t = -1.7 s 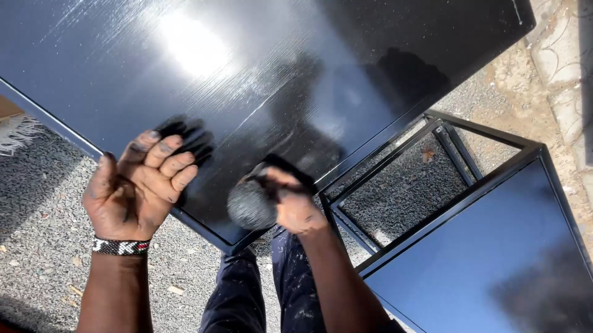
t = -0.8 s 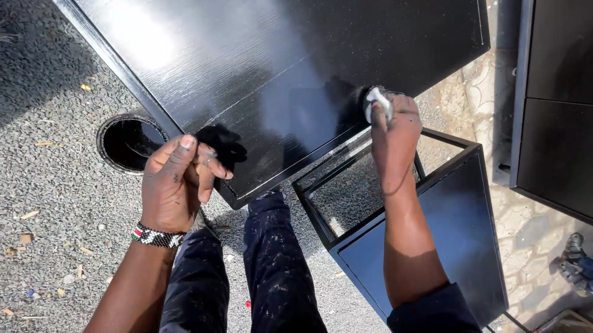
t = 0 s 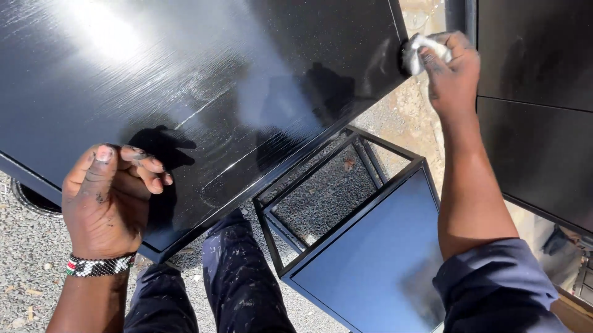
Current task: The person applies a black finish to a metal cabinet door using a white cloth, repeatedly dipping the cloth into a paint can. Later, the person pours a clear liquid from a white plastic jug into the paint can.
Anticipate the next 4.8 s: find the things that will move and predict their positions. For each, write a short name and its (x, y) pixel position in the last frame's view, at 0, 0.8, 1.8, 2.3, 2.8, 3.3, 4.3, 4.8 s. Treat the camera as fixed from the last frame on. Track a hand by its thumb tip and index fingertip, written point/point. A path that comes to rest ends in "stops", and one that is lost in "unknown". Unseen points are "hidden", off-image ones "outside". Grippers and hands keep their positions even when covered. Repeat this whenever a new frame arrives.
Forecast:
paint-stained white cloth pad: (422, 54) (131, 251) (381, 65) (104, 273) (74, 235) (119, 140) (96, 171) (71, 235)
left hand: (109, 151)/(135, 158) outside (117, 171)/(146, 181) outside (5, 275)/(18, 278) (66, 250)/(86, 238) (64, 246)/(82, 232) (38, 254)/(47, 250)
right hand: (420, 48)/(425, 47) (128, 266)/(139, 259) (381, 59)/(383, 60) (100, 277)/(108, 269) (51, 243)/(82, 206) (125, 142)/(121, 137) (90, 165)/(92, 163) (71, 231)/(67, 226)

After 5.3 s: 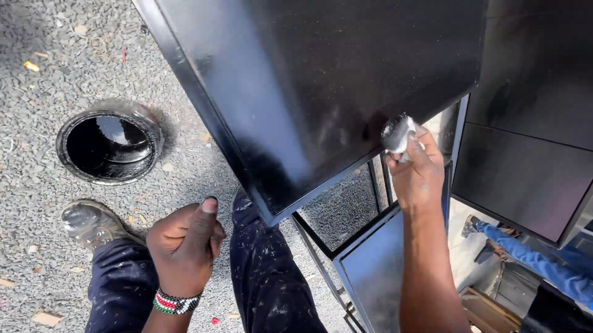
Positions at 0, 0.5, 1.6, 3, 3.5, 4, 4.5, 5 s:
paint-stained white cloth pad: (399, 135) (305, 153) (200, 211) (212, 203) (374, 84) (499, 14) (384, 100) (266, 197)
left hand: (211, 204)/(222, 245) (246, 175)/(256, 208) (132, 157)/(156, 164) (77, 196)/(109, 195) (288, 175)/(299, 186) (339, 142)/(344, 152) (147, 184)/(176, 185) (102, 240)/(131, 226)
right hand: (406, 139)/(408, 130) (302, 163)/(304, 154) (199, 222)/(204, 213) (211, 210)/(215, 197) (379, 90)/(379, 86) (502, 8)/(505, 11) (392, 100)/(398, 91) (266, 197)/(277, 195)

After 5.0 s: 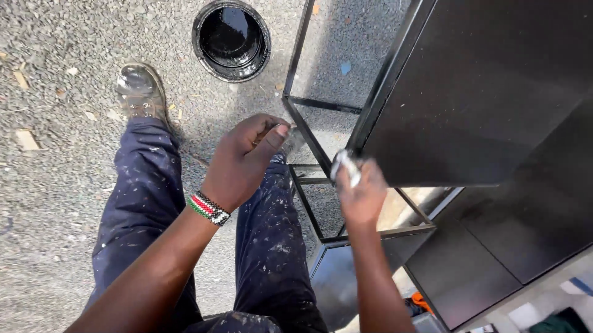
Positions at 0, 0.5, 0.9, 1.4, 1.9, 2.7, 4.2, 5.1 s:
paint-stained white cloth pad: (345, 167) (372, 125) (331, 179) (260, 123) (256, 34) (247, 49) (251, 63) (259, 34)
left hand: (279, 119)/(289, 123) (255, 130)/(267, 132) (248, 129)/(263, 131) (213, 110)/(227, 116) (220, 100)/(230, 104) (209, 100)/(222, 102) (205, 100)/(220, 101) (212, 103)/(223, 110)
right hand: (345, 167)/(354, 171) (376, 122)/(381, 129) (333, 176)/(336, 176) (260, 118)/(278, 96) (259, 37)/(260, 30) (249, 49)/(254, 42) (253, 55)/(259, 43) (263, 35)/(265, 35)

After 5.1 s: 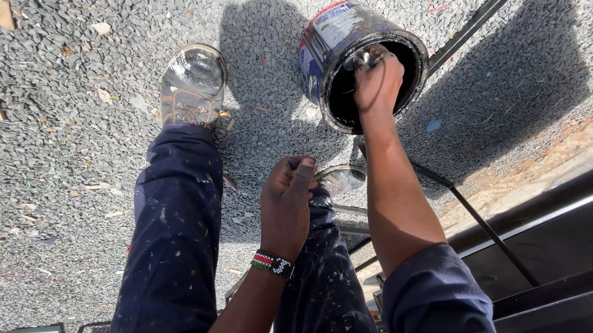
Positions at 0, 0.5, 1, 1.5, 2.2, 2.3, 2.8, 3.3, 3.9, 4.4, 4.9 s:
paint-stained white cloth pad: (359, 60) (355, 96) (355, 99) (343, 134) (345, 116) (343, 124) (368, 130) (361, 121) (344, 155) (361, 117) (373, 156)
left hand: (308, 161)/(315, 171) (303, 155)/(314, 158) stops
right hand: (364, 63)/(366, 63) (364, 95)/(361, 91) (357, 91)/(361, 89) (342, 130)/(343, 124) (342, 116)/(348, 108) (342, 129)/(348, 118) (376, 130)/(383, 138) (368, 123)/(366, 126) (355, 151)/(353, 146) (355, 119)/(364, 118) (378, 163)/(377, 170)

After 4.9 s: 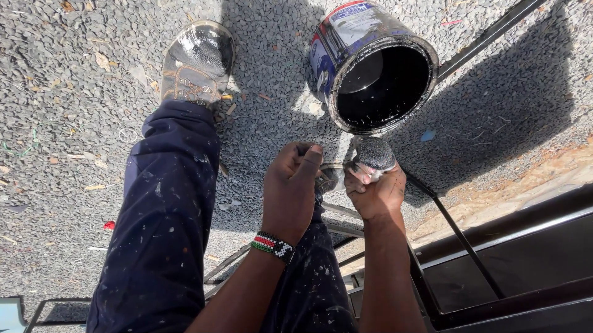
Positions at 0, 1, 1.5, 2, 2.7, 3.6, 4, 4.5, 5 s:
paint-stained white cloth pad: (373, 156) (345, 159) (376, 154) (344, 138) (377, 51) (356, 100) (363, 103) (359, 101) (357, 190)
left hand: (314, 145)/(322, 150) (310, 145)/(318, 148) (312, 145)/(320, 150) (310, 145)/(320, 152) (312, 147)/(317, 161) (312, 143)/(320, 150) (310, 147)/(315, 162) (302, 143)/(308, 155) (248, 126)/(257, 142)
right hand: (377, 164)/(376, 171) (358, 154)/(358, 162) (380, 157)/(369, 163) (358, 124)/(354, 122) (365, 55)/(374, 52) (375, 93)/(377, 89) (374, 87)/(380, 78) (365, 83)/(374, 87) (395, 191)/(384, 175)

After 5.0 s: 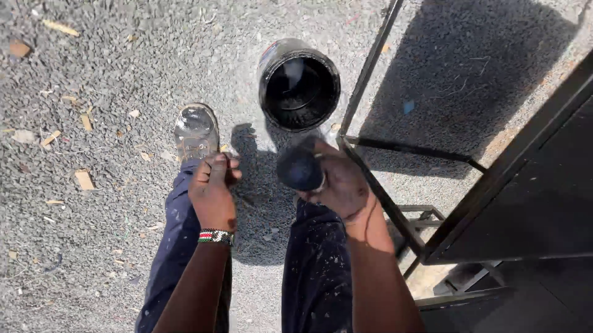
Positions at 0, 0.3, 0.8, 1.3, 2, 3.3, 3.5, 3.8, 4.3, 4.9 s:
paint-stained white cloth pad: (300, 169) (414, 268) (579, 203) (531, 182) outside outside outside (455, 179) (579, 177) outside
left hand: (219, 157)/(229, 165) (231, 155)/(233, 169) (589, 184)/(572, 179) outside outside/(592, 153) outside outside outside/(588, 127) outside (572, 170)/(552, 166)
right hand: (330, 159)/(316, 151) (462, 265)/(452, 232) (579, 197)/(575, 194) (533, 186)/(530, 184) outside outside outside (462, 184)/(451, 175) (590, 182)/(586, 178) outside

